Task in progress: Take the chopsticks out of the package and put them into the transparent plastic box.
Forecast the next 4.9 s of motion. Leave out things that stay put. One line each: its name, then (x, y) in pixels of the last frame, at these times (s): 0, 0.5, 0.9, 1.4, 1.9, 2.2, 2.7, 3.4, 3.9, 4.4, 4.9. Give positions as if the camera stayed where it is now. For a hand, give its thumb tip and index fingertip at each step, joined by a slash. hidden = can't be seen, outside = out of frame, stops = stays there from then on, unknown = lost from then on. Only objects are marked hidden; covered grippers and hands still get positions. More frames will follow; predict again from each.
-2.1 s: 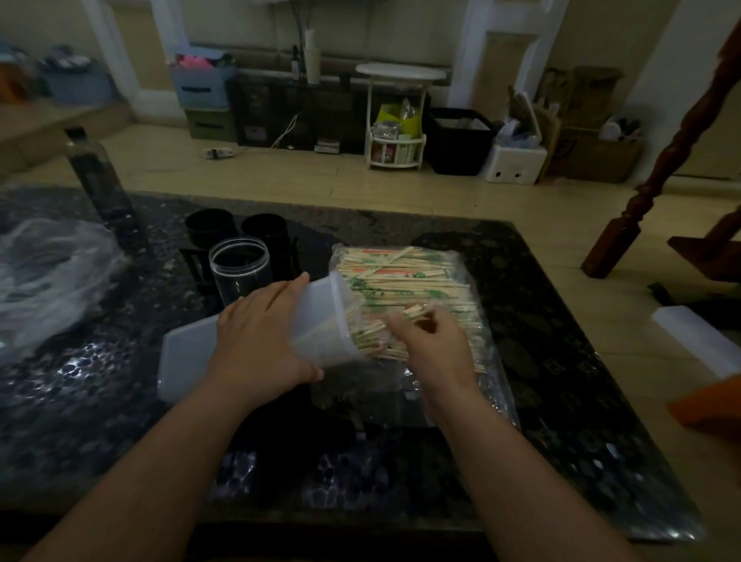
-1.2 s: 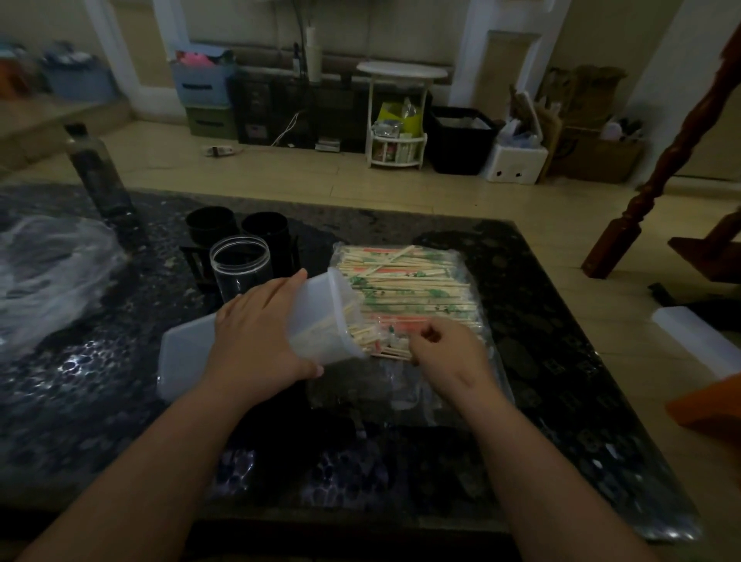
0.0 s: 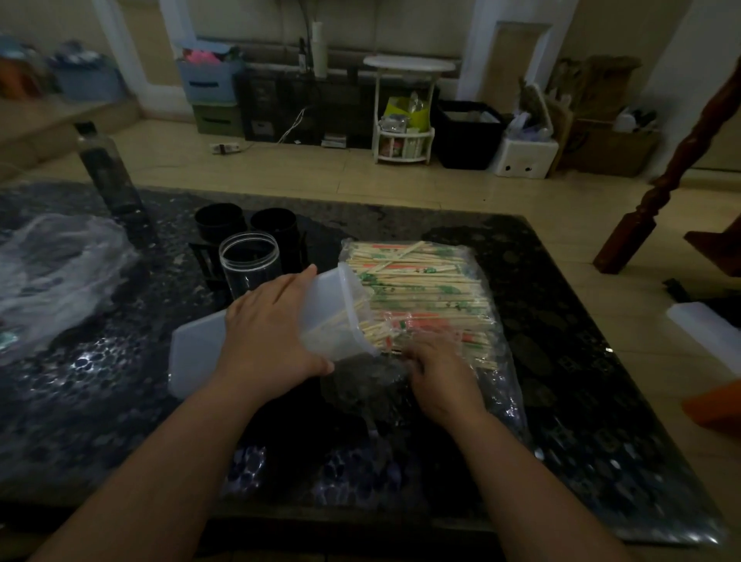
bunch of wrapped chopsticks: hidden (438, 370) (439, 370) (428, 375) (438, 395) (439, 402) (459, 395) (461, 321) (482, 300) (385, 335) (339, 340)
right hand: (408, 363)/(396, 350) (417, 374)/(409, 352) (421, 374)/(419, 343) (408, 374)/(401, 367) (403, 385)/(409, 356) (415, 386)/(408, 365) (404, 392)/(408, 380) (439, 287)/(444, 304) (490, 262)/(466, 290) (442, 294)/(430, 303) (395, 318)/(384, 319)

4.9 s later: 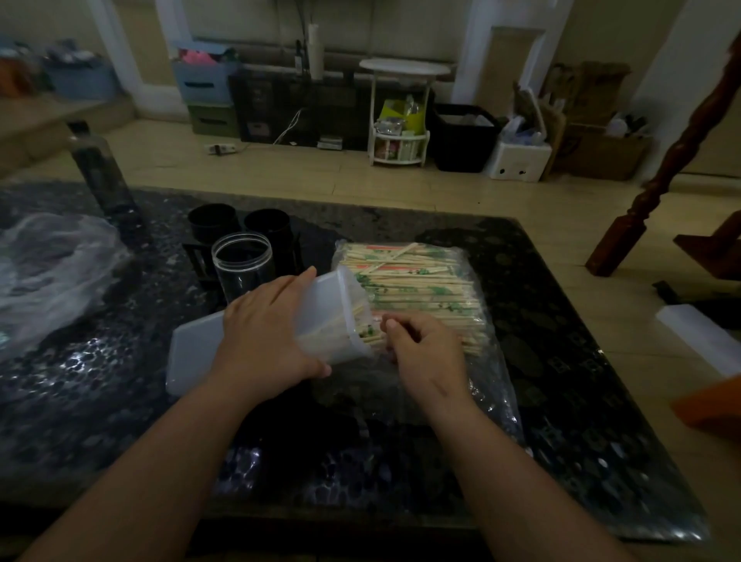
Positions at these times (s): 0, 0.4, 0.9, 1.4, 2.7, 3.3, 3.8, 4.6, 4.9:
transparent plastic box: (304, 321) (301, 317) (299, 315) (299, 316) (281, 308) (282, 309) (284, 310) (288, 314) (283, 316)
bunch of wrapped chopsticks: hidden hidden hidden hidden (422, 350) (418, 353) (423, 371) (439, 396) (442, 387)
left hand: (333, 371)/(310, 261) (332, 365)/(306, 256) (331, 364)/(303, 254) (329, 363)/(303, 255) (319, 349)/(283, 245) (319, 349)/(285, 247) (321, 351)/(289, 249) (321, 356)/(290, 251) (317, 358)/(288, 251)
right hand: (386, 318)/(375, 319) (398, 367)/(402, 387) (401, 368)/(381, 355) (425, 383)/(443, 343) (381, 348)/(391, 341) (384, 356)/(380, 341) (371, 361)/(373, 356) (373, 373)/(383, 349) (380, 375)/(376, 359)

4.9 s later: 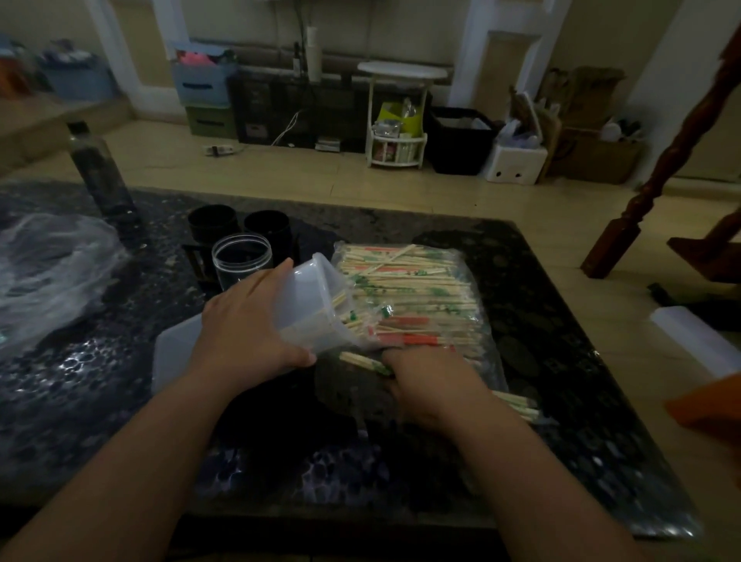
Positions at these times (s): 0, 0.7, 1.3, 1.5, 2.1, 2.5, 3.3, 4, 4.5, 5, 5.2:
transparent plastic box: (284, 316) (287, 321) (285, 321) (284, 323) (287, 325) (289, 325) (283, 316) (286, 317) (278, 313) (272, 307) (273, 309)
bunch of wrapped chopsticks: (440, 386) (438, 339) (470, 295) (469, 294) (401, 313) (349, 328) hidden hidden hidden hidden hidden
left hand: (317, 358)/(288, 252) (323, 365)/(296, 259) (321, 370)/(296, 259) (318, 371)/(297, 260) (321, 378)/(307, 265) (322, 379)/(310, 267) (323, 362)/(293, 252) (320, 362)/(296, 253) (320, 359)/(288, 251) (312, 344)/(275, 243) (312, 346)/(279, 243)
right hand: (380, 375)/(375, 359) (407, 303)/(420, 329) (481, 254)/(461, 274) (483, 258)/(461, 279) (422, 296)/(423, 302) (423, 305)/(413, 302) (420, 366)/(415, 376) (399, 379)/(417, 342) (385, 370)/(370, 348) (387, 362)/(383, 338) (384, 359)/(385, 337)

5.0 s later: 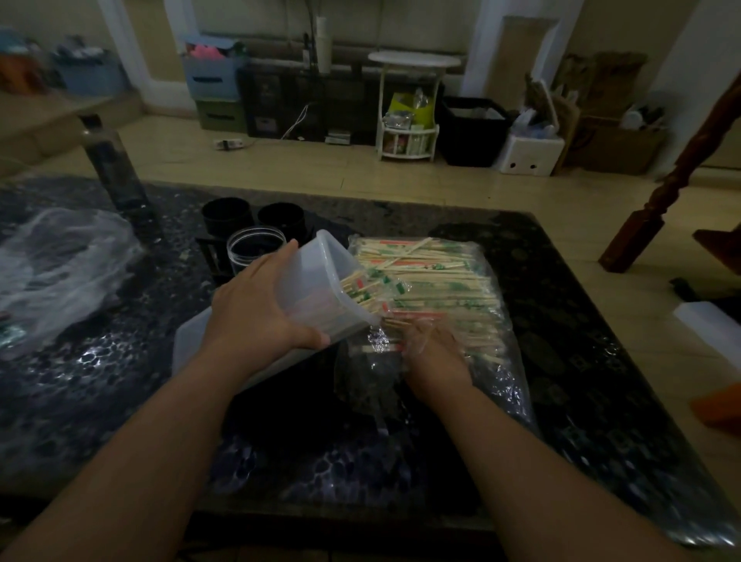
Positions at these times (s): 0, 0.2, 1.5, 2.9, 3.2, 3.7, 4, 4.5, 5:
transparent plastic box: (289, 302) (291, 304) (295, 306) (297, 311) (302, 319) (302, 320) (304, 319) (303, 321) (299, 315)
bunch of wrapped chopsticks: (435, 349) (436, 349) (445, 361) (466, 402) (466, 326) (521, 294) (517, 287) (376, 326) hidden
left hand: (331, 341)/(292, 236) (331, 343)/(296, 236) (337, 350)/(302, 242) (333, 356)/(306, 244) (337, 373)/(312, 259) (335, 372)/(320, 259) (340, 377)/(321, 262) (339, 375)/(322, 262) (336, 363)/(312, 252)
right hand: (405, 359)/(401, 334) (402, 356)/(403, 333) (398, 365)/(399, 353) (407, 400)/(407, 384) (423, 314)/(441, 329) (509, 256)/(480, 268) (534, 254)/(508, 281) (425, 294)/(433, 297) (425, 337)/(430, 346)

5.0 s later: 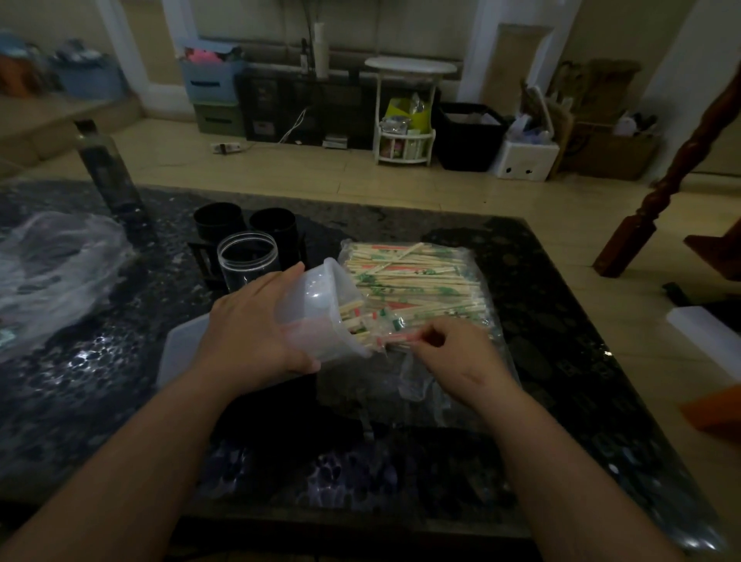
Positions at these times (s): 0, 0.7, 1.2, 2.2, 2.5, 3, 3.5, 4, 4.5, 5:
bunch of wrapped chopsticks: hidden hidden hidden (436, 350) (437, 351) (438, 362) (442, 372) (436, 390) (435, 394) (449, 397)
right hand: (411, 342)/(417, 351) (411, 390)/(433, 347) (382, 349)/(376, 344) (399, 353)/(404, 344) (404, 355)/(403, 347) (394, 360)/(400, 353) (404, 367)/(401, 350) (392, 380)/(399, 370) (399, 385)/(394, 375) (397, 385)/(400, 372)

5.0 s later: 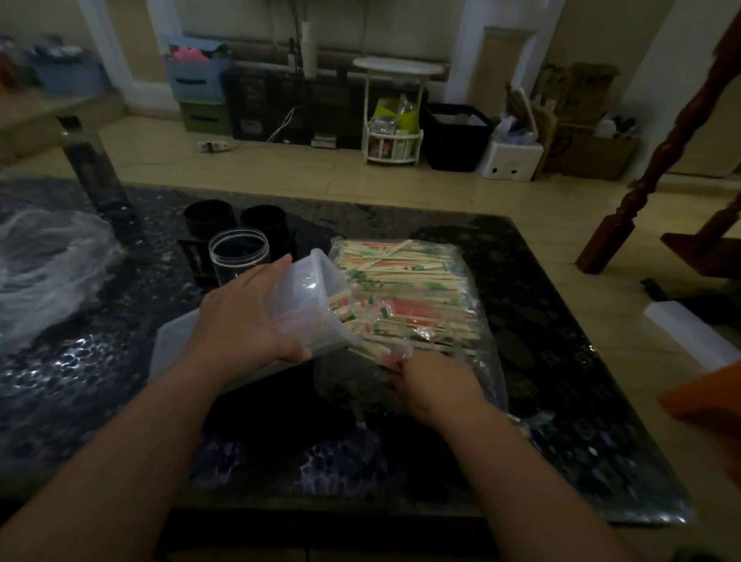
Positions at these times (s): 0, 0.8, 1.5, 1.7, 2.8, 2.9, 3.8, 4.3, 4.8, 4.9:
bunch of wrapped chopsticks: (438, 386) (448, 316) (464, 288) (402, 306) hidden hidden hidden hidden hidden hidden
bunch of wrapped chopsticks: hidden hidden hidden hidden hidden hidden (422, 357) (424, 357) (429, 373) (429, 376)
left hand: (310, 356)/(286, 251) (315, 367)/(287, 261) (311, 369)/(297, 261) (317, 370)/(302, 262) (313, 361)/(294, 254) stops
right hand: (388, 376)/(390, 363) (409, 285)/(430, 297) (460, 253)/(447, 274) (382, 296)/(386, 295) (419, 371)/(419, 380) (413, 387)/(412, 392) (379, 353)/(381, 330) (389, 361)/(386, 348) (386, 369)/(401, 339) (390, 361)/(407, 344)

